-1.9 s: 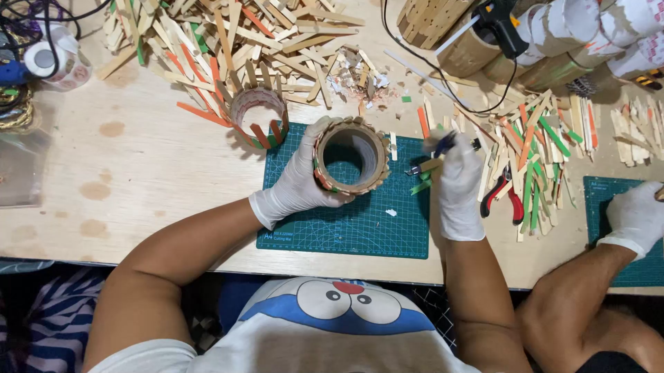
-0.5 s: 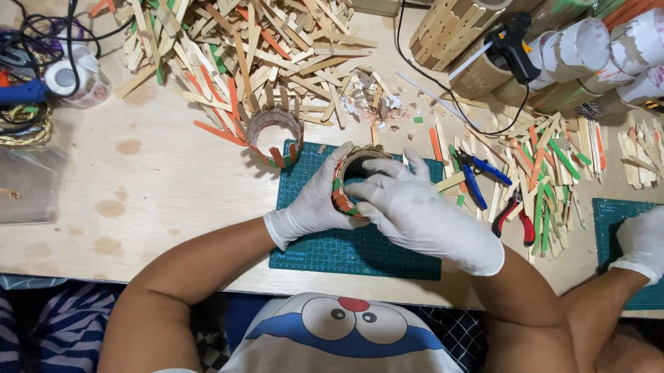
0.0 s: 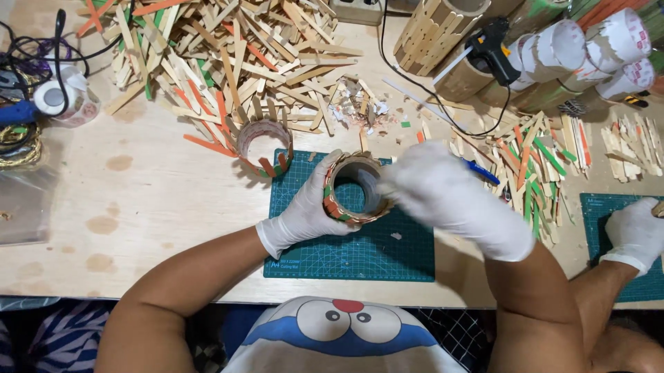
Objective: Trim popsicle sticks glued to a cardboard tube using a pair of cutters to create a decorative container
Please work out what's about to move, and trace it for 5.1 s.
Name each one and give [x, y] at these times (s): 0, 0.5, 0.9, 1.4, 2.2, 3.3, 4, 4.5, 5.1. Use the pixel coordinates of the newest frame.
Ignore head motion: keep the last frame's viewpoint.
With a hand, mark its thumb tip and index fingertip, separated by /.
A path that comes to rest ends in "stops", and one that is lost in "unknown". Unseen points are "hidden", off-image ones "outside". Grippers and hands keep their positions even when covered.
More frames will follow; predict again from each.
cardboard tube covered in orange and green sticks: [358, 189] [360, 195] [364, 202] [395, 191] [419, 203] [437, 146] [412, 143] [405, 111] [407, 119]
left hand: [355, 228]/[339, 152] [359, 233]/[345, 158] [362, 243]/[349, 179] [403, 204]/[427, 225] [340, 234]/[357, 162] [375, 122]/[379, 107] [390, 131]/[397, 109] [361, 149]/[357, 99] [380, 167]/[378, 116]
right hand: [387, 188]/[390, 195] [509, 146]/[497, 130] [445, 214]/[425, 198] [382, 188]/[387, 165] [428, 189]/[404, 158] [425, 178]/[426, 143] [408, 175]/[405, 145] [444, 137]/[428, 109] [421, 156]/[425, 130]

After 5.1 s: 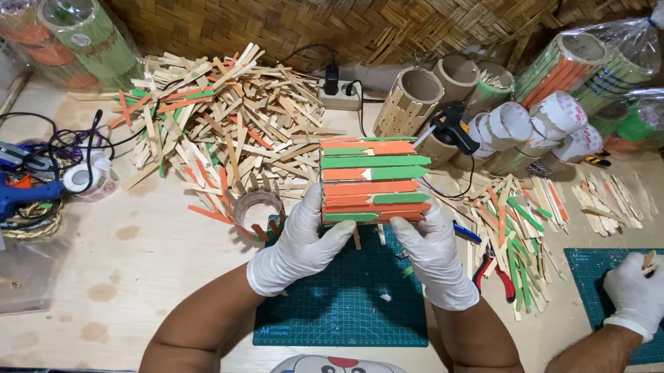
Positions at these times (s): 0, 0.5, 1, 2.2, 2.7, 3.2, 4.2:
cardboard tube covered in orange and green sticks: [373, 180] [389, 179] [366, 184] [339, 170] [245, 122] [276, 106] [309, 124]
blue-handled cutters: [465, 232] [465, 232] [465, 232] [465, 232] [436, 232] [388, 194] [384, 166]
left hand: [353, 220]/[349, 179] [349, 217]/[362, 171] [328, 194]/[336, 165] [315, 170]/[321, 152] [184, 146]/[223, 94] [295, 154]/[254, 111] [300, 168]/[295, 144]
right hand: [390, 210]/[391, 188] [399, 214]/[407, 194] [384, 244]/[385, 193] [427, 199]/[412, 180] [450, 258]/[431, 215] [399, 226]/[411, 172] [385, 199]/[401, 168]

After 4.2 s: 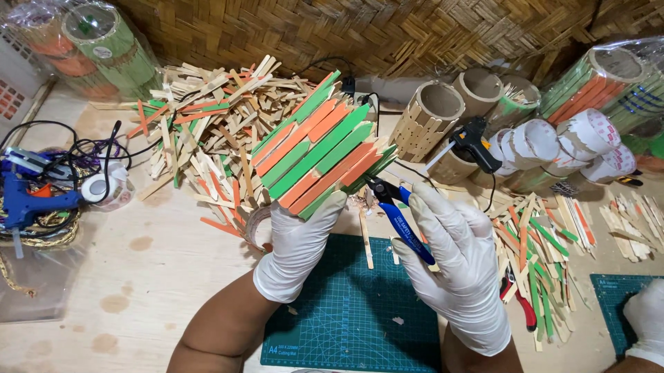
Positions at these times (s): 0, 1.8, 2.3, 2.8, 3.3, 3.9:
cardboard tube covered in orange and green sticks: [322, 147] [326, 153] [325, 151] [311, 157] [302, 174] [333, 156]
blue-handled cutters: [399, 212] [415, 212] [458, 213] [400, 227] [404, 234] [430, 231]
left hand: [311, 193]/[307, 166] [345, 198]/[310, 159] [340, 192]/[318, 168] [341, 205]/[304, 165] [360, 202]/[312, 150] [311, 171]/[323, 133]
right hand: [399, 236]/[418, 208] [414, 237]/[436, 210] [444, 242]/[486, 207] [403, 254]/[423, 220] [407, 256]/[420, 229] [426, 256]/[444, 226]

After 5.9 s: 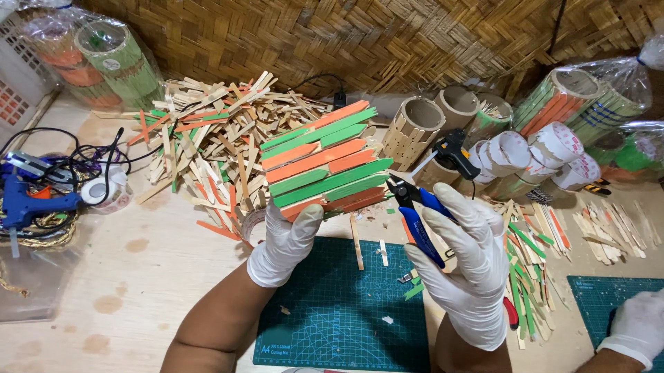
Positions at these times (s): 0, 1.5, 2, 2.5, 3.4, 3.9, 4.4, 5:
cardboard tube covered in orange and green sticks: [324, 163] [348, 169] [351, 165] [350, 165] [347, 161] [339, 151] stops
blue-handled cutters: [417, 212] [403, 230] [410, 221] [471, 206] [389, 228] [384, 220] [412, 206] [382, 226]
left hand: [318, 207]/[300, 175] [364, 214]/[365, 185] [341, 189]/[354, 165] [357, 195]/[365, 176] [360, 206]/[357, 167] [351, 196]/[354, 166] [298, 159]/[329, 139] [359, 199]/[350, 162]
right hand: [408, 240]/[428, 214] [404, 255]/[416, 226] [414, 240]/[421, 218] [458, 224]/[483, 202] [388, 247]/[397, 220] [382, 244]/[394, 219] [407, 231]/[427, 208] [380, 248]/[399, 216]

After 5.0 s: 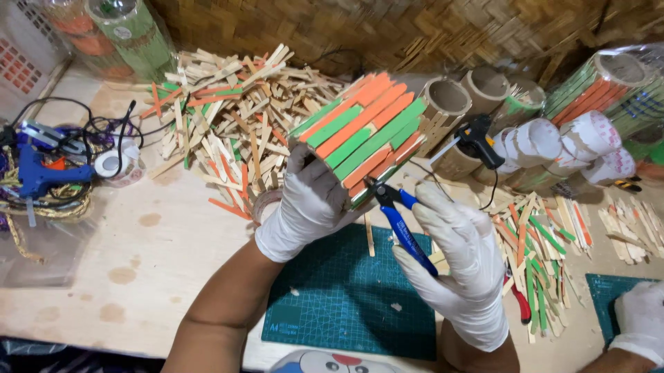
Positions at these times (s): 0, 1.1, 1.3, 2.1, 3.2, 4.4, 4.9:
cardboard tube covered in orange and green sticks: [359, 138] [358, 136] [356, 135] [377, 152] [354, 159] [363, 166] [370, 170]
blue-handled cutters: [399, 218] [402, 215] [396, 214] [414, 226] [483, 221] [474, 224] [477, 222]
left hand: [375, 187]/[368, 147] [378, 188]/[347, 181] [373, 185]/[367, 146] [378, 196]/[386, 178] [360, 214]/[362, 183] [371, 196]/[390, 167] [373, 205]/[393, 177]
right hand: [395, 240]/[420, 209] [404, 235]/[431, 200] [393, 238]/[423, 203] [421, 244]/[430, 227] [491, 251]/[512, 204] [480, 250]/[497, 199] [490, 243]/[501, 204]

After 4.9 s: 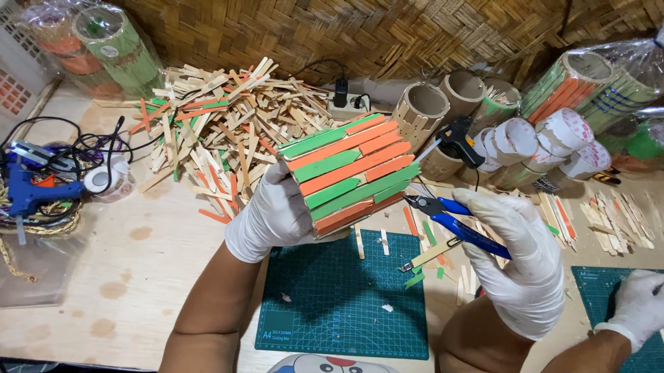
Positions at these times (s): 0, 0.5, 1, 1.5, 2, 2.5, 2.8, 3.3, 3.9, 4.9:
cardboard tube covered in orange and green sticks: [349, 174] [317, 156] [292, 118] [309, 130] [322, 139] stops
blue-handled cutters: [452, 219] [487, 206] [447, 230] [381, 218] [387, 216] [388, 203] [384, 198] [386, 194] [390, 195] [396, 192]
left hand: [354, 207]/[370, 179] [329, 216]/[332, 172] [230, 135]/[271, 109] [247, 137]/[284, 111] [297, 153]/[312, 129] [325, 173]/[300, 133] [342, 180]/[311, 151] [358, 192]/[312, 154] [359, 189]/[320, 153] [323, 167]/[316, 118]
right hand: [466, 238]/[473, 200] [490, 229]/[517, 193] [438, 229]/[461, 231] [397, 243]/[377, 210] [408, 246]/[388, 208] [392, 236]/[402, 184] [383, 215]/[402, 179] [383, 215]/[396, 179] [390, 213]/[399, 179] [394, 217]/[411, 182]

